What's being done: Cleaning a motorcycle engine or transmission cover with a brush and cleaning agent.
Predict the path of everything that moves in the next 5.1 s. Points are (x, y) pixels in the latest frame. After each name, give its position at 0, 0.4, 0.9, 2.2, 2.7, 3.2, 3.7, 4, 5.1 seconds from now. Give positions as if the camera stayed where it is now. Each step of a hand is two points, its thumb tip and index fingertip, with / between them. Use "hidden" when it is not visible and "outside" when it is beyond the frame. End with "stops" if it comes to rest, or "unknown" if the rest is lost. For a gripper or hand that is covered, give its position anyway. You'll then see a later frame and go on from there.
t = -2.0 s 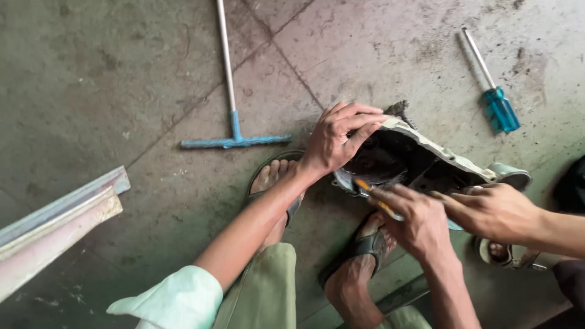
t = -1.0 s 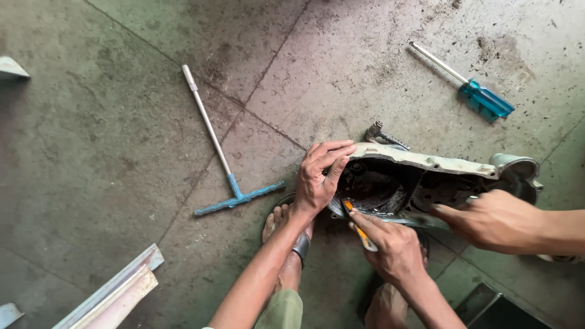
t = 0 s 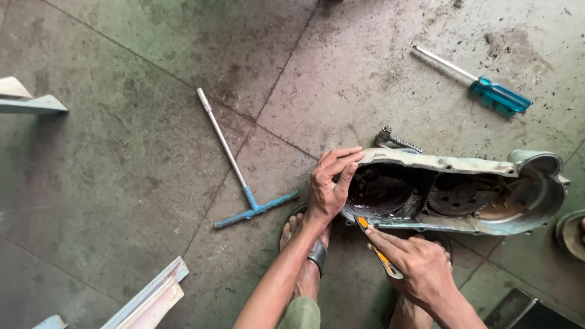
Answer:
orange flat scraper tool: (378, 246) (375, 239) (396, 248) (411, 251) (413, 245) (417, 237) (415, 255) (416, 245) (422, 207)
metal transmission cover: (448, 192) (443, 192) (445, 195) (446, 189) (447, 190) (452, 191) (438, 189) (435, 189) (443, 185)
right hand: (393, 272)/(367, 231) (387, 251)/(370, 223) (392, 246)/(392, 232) (416, 257)/(411, 236) (417, 250)/(415, 232) (421, 240)/(420, 222) (421, 252)/(420, 231) (411, 232)/(411, 217) (415, 198)/(413, 196)

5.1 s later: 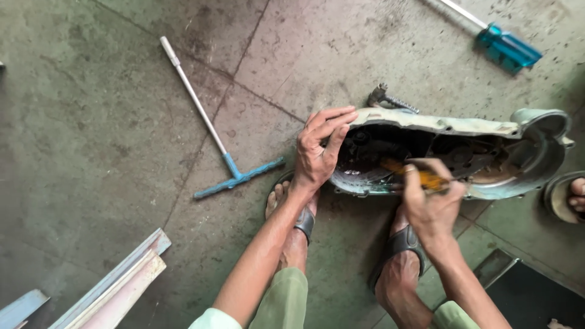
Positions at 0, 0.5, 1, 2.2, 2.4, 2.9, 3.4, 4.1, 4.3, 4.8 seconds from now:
orange flat scraper tool: (416, 175) (436, 179) (428, 167) (455, 125) (446, 127) (448, 127) (428, 145) (425, 157) (432, 161) (439, 167)
metal transmission cover: (443, 153) (452, 156) (455, 153) (402, 152) (410, 152) (412, 154) (415, 157) (416, 163) (418, 161) (416, 174)
right hand: (409, 166)/(407, 163) (432, 171)/(428, 172) (419, 158)/(428, 159) (455, 142)/(482, 130) (435, 128)/(469, 98) (448, 128)/(477, 94) (428, 139)/(457, 125) (420, 157)/(467, 133) (437, 155)/(467, 156) (445, 162)/(477, 159)

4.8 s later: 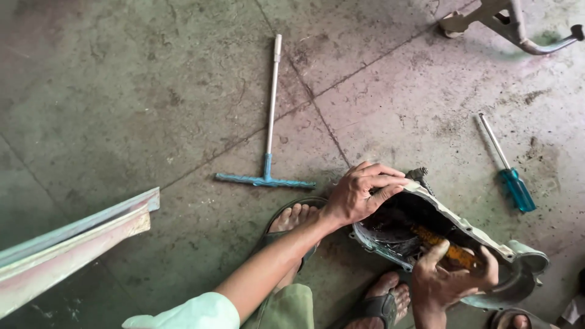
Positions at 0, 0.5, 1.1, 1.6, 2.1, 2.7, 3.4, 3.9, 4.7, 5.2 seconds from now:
orange flat scraper tool: (445, 247) (439, 245) (424, 235) (430, 247) (415, 244) (408, 241) (411, 242) (393, 245) (404, 239) (380, 255)
metal transmission cover: (443, 245) (429, 240) (429, 237) (426, 237) (425, 233) (418, 236) (427, 231) (432, 234) (448, 244) (450, 243)
left hand: (401, 191)/(405, 183) (396, 189)/(400, 181) (393, 187)/(398, 180) (394, 188)/(397, 179) (394, 187)/(399, 179) (389, 187)/(395, 179) (392, 186)/(397, 178) (393, 187)/(397, 178) stops
right hand: (447, 245)/(482, 252) (440, 239)/(466, 242) (419, 228)/(447, 228) (433, 248)/(435, 244) (432, 263)/(409, 241) (433, 253)/(414, 243) (426, 261)/(410, 240) (412, 260)/(403, 246) (408, 241)/(424, 235) (397, 288)/(383, 262)

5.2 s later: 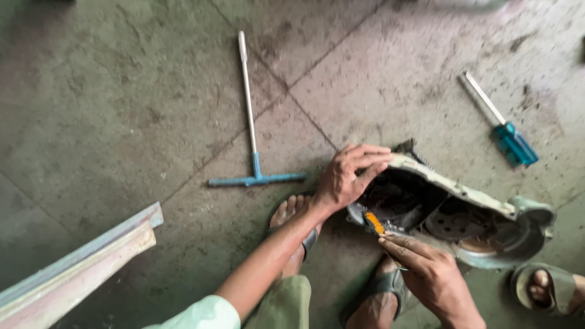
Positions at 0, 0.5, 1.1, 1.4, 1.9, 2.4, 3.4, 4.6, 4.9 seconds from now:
orange flat scraper tool: (382, 234) (384, 240) (376, 242) (374, 234) (371, 232) (389, 212) (377, 222) (425, 217) (440, 193)
left hand: (384, 167)/(389, 157) (387, 166)/(391, 156) (385, 167)/(390, 157) (381, 164)/(391, 158) (381, 164)/(389, 160) (378, 159)/(393, 158) (374, 152)/(392, 157) (377, 154)/(390, 155) (378, 155)/(391, 154)
right hand: (404, 265)/(384, 240) (397, 261)/(388, 242) (383, 260)/(379, 244) (376, 251)/(378, 236) (373, 244)/(375, 230) (389, 211)/(387, 200) (372, 214)/(379, 197) (414, 205)/(421, 200) (440, 191)/(457, 192)

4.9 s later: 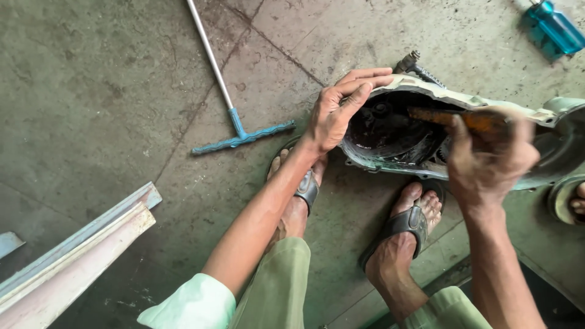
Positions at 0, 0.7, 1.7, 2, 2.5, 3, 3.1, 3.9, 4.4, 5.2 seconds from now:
orange flat scraper tool: (457, 120) (458, 128) (428, 129) (440, 127) (435, 115) (425, 112) (422, 120) (416, 144) (439, 141) (432, 127)
metal transmission cover: (462, 133) (456, 130) (445, 132) (446, 131) (441, 131) stops
right hand: (457, 117)/(481, 114) (475, 124)/(501, 122) (445, 139)/(456, 151) (465, 145)/(468, 153) (445, 119)/(457, 117) (427, 112)/(430, 111) (425, 121)/(427, 119) (404, 136)/(400, 123) (424, 118)/(422, 109) (419, 117)/(421, 105)

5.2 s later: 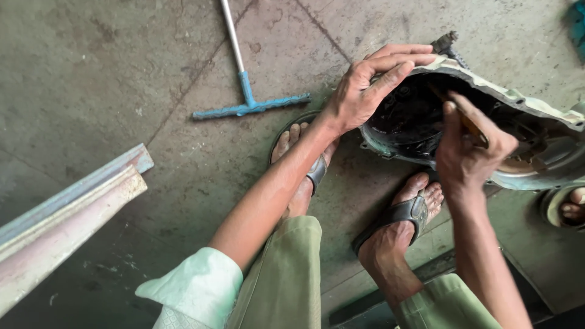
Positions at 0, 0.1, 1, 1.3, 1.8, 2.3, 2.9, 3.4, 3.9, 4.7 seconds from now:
orange flat scraper tool: (464, 119) (456, 118) (459, 130) (444, 131) (472, 128) (433, 134) (474, 144) (428, 125) (439, 148) (449, 156)
metal transmission cover: (480, 124) (475, 127) stops
right hand: (451, 106)/(456, 93) (446, 106)/(450, 94) (461, 117)/(463, 104) (443, 112)/(445, 98) (469, 118)/(467, 112) (427, 124)/(434, 109) (469, 131)/(472, 127) (444, 116)/(444, 106) (443, 131)/(443, 124) (455, 126)/(458, 118)

